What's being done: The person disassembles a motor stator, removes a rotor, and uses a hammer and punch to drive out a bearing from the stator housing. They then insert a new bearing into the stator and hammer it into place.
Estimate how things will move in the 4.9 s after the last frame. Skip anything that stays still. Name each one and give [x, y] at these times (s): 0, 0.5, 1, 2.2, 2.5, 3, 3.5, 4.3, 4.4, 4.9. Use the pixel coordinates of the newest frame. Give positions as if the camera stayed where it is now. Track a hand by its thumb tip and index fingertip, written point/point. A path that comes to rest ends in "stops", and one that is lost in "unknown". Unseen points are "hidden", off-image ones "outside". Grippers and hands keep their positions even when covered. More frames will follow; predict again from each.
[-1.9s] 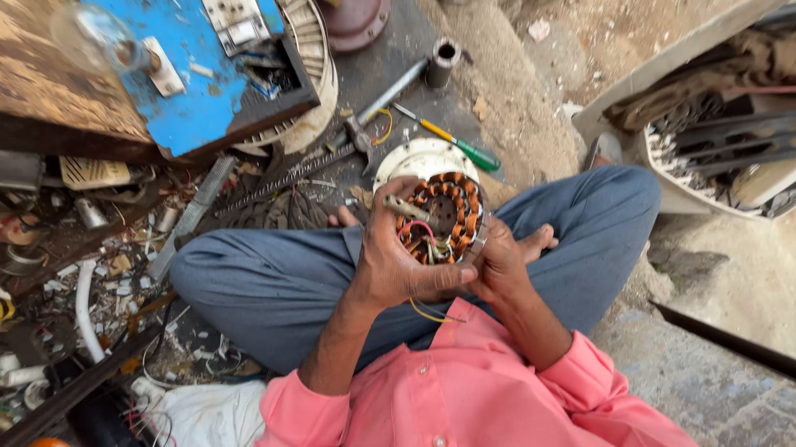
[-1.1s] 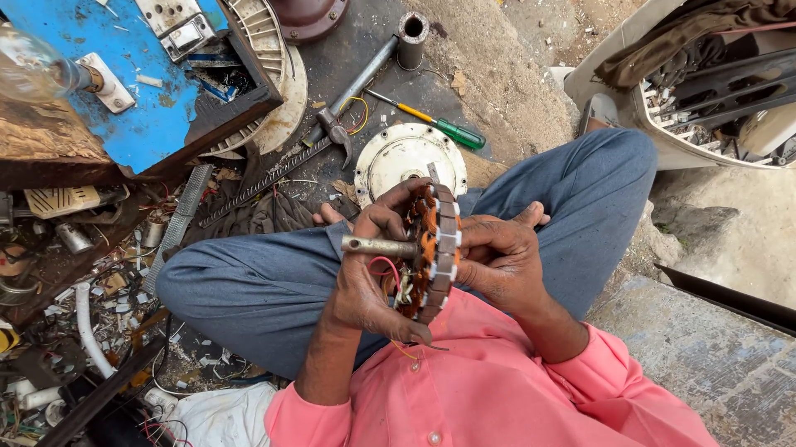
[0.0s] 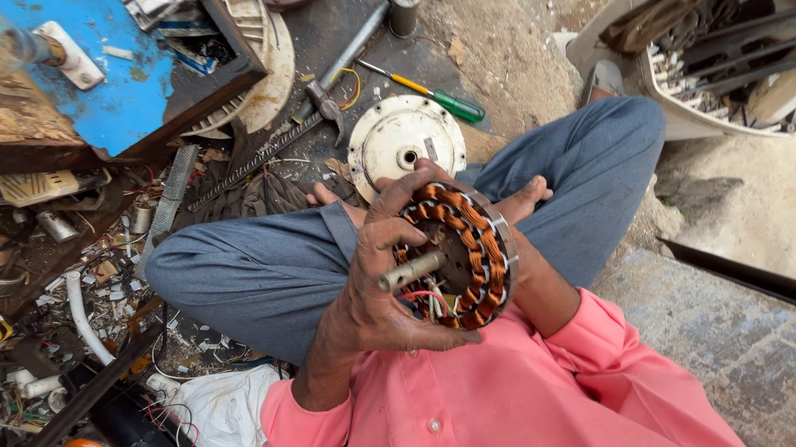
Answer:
copper-wound fan stator: [453, 257] [402, 235] [428, 229] [446, 224] [476, 184] outside outside outside outside outside
short steel motor shaft: [417, 268] [386, 229] [390, 228] [417, 239] [440, 193] outside hidden hidden hidden hidden
left hand: [478, 341]/[433, 249] [396, 305]/[380, 201] [432, 307]/[406, 209] [428, 250]/[420, 224] [387, 203]/[375, 178] [318, 119]/[304, 103] [322, 111]/[306, 99] [480, 4]/outside [481, 2]/outside outside
right hand: [487, 188]/[412, 168] [479, 193]/[405, 174] [494, 242]/[423, 167] [503, 247]/[423, 158] [515, 211]/[460, 114] [464, 2]/outside [397, 9]/outside [387, 5]/outside [390, 1]/outside outside

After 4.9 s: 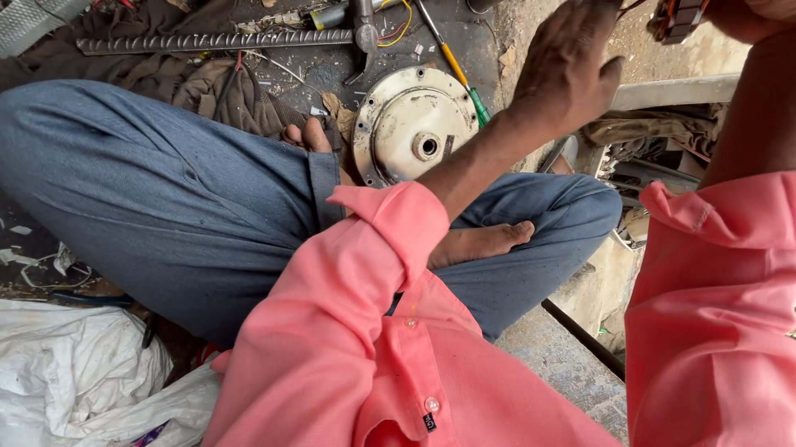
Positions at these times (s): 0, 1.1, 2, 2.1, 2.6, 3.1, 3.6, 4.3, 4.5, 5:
copper-wound fan stator: [679, 17] hidden [533, 9] outside outside outside stops
left hand: [624, 57]/outside [579, 46]/[581, 25] [529, 69]/[525, 46] [526, 72]/[510, 34] outside [424, 53]/[419, 8] [314, 66]/[301, 30] [343, 43]/outside [346, 50]/[339, 3] [348, 49]/outside

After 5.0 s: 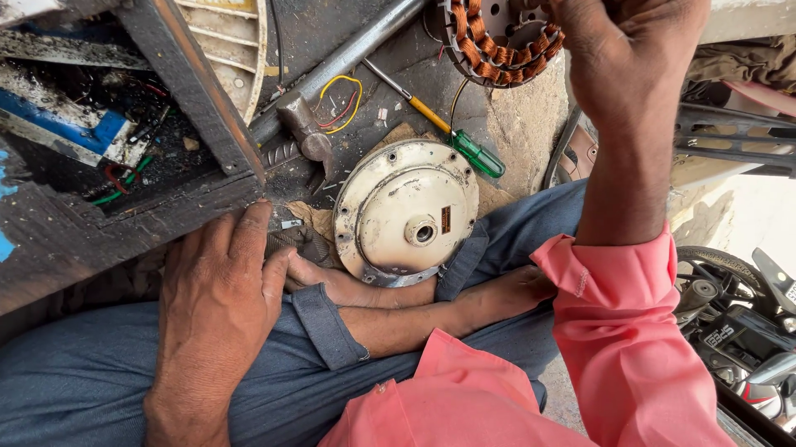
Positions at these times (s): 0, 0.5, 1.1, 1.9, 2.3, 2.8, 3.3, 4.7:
short steel motor shaft: hidden hidden outside outside outside [520, 366] [504, 159] [484, 146]
claw hammer with rebar handle: [276, 155] [276, 155] [276, 155] [276, 155] [276, 155] [276, 155] [206, 241] [515, 250]
left hand: [290, 260]/[261, 202] [288, 263]/[260, 219] outside outside outside [199, 310]/[174, 280] [194, 224]/[181, 200] [475, 233]/[527, 205]
right hand: outside [585, 20]/[580, 21] outside outside outside [540, 404]/[533, 371] [520, 171]/[522, 155] [503, 153]/[495, 143]

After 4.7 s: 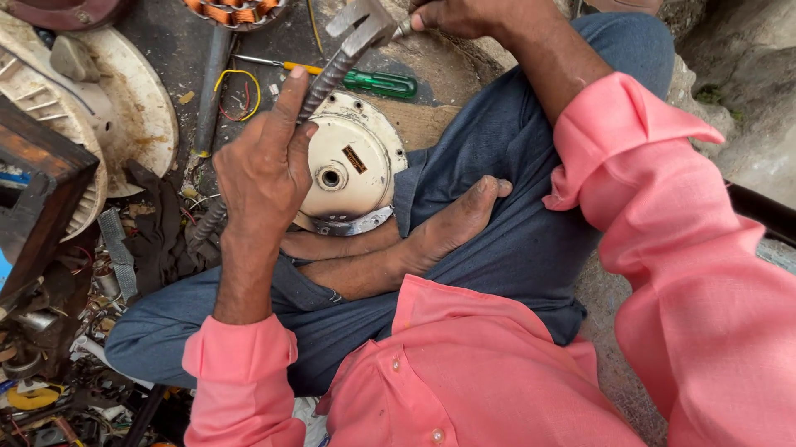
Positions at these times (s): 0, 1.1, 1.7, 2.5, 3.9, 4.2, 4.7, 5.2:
short steel motor shaft: [405, 26] [328, 126] [325, 111] [339, 105] [339, 92] [333, 92] [356, 82] [385, 68]
claw hammer with rebar handle: [292, 124] [175, 325] [152, 322] stops
left hand: [311, 126]/[297, 75] [190, 295]/[184, 294] [143, 280]/[118, 271] [37, 312]/outside [161, 383]/[146, 375] [151, 409]/[124, 412] outside unknown
right hand: [412, 21]/[412, 15] [327, 135]/[337, 113] [333, 119]/[351, 102] [340, 113]/[359, 91] [351, 102]/[361, 87] [345, 101]/[354, 87] [399, 92]/[419, 69] [389, 78]/[407, 49]

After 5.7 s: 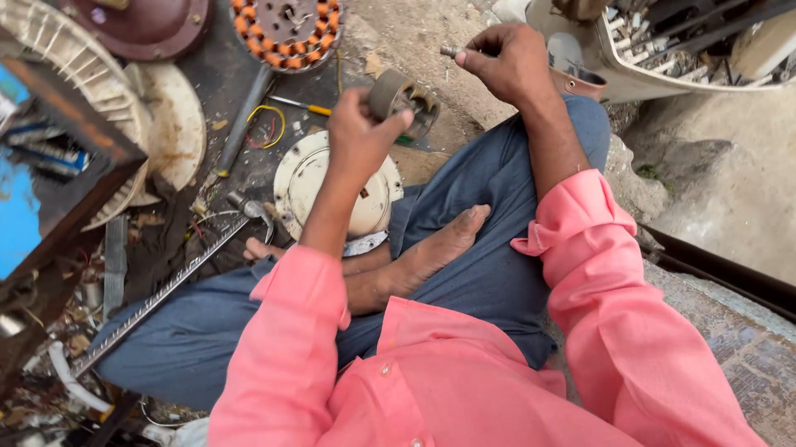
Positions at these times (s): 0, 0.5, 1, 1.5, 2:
short steel motor shaft: [455, 53] [448, 95] stops
claw hammer with rebar handle: [174, 286] [174, 286] [174, 286] [188, 252] [394, 149]
small ring-shaped metal core: [405, 104] [426, 96] [436, 95] stops
left hand: [404, 118]/[378, 100] [402, 117]/[377, 119] [247, 225]/[218, 209] [234, 225]/[216, 223] [406, 161]/[412, 113]
right hand: [458, 57]/[473, 47] [458, 100]/[466, 84] [461, 97]/[464, 81] [451, 93]/[455, 80] [447, 95]/[453, 82]

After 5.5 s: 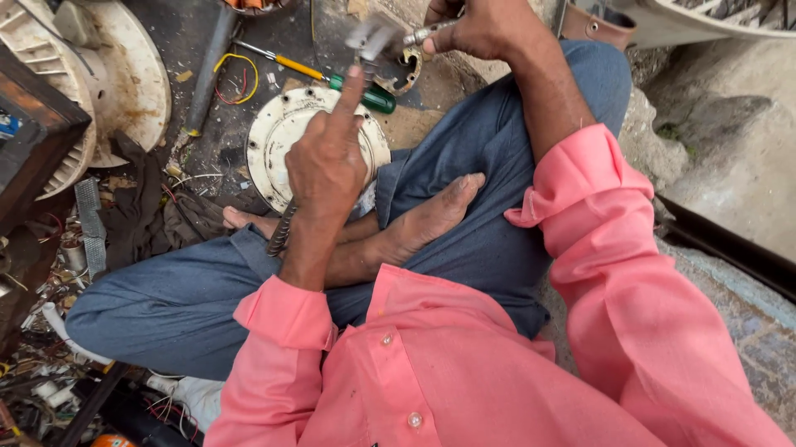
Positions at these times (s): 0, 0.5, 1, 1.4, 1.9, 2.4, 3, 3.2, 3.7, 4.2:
short steel motor shaft: hidden [411, 18] [422, 25] [413, 26] [424, 40] [434, 27] [446, 10] [421, 28] [424, 26] [431, 18]
claw hammer with rebar handle: [330, 137] [319, 120] [330, 135] [317, 137] [330, 142] [330, 141] [338, 137] [315, 135] [328, 141] [326, 134]
left hand: [356, 116]/[357, 63] [349, 103]/[331, 54] [362, 110]/[370, 52] [353, 115]/[347, 62] [355, 122]/[343, 71] [358, 120]/[365, 65] [356, 127]/[361, 78] [347, 116]/[339, 63] [361, 128]/[350, 82] [352, 119]/[353, 69]

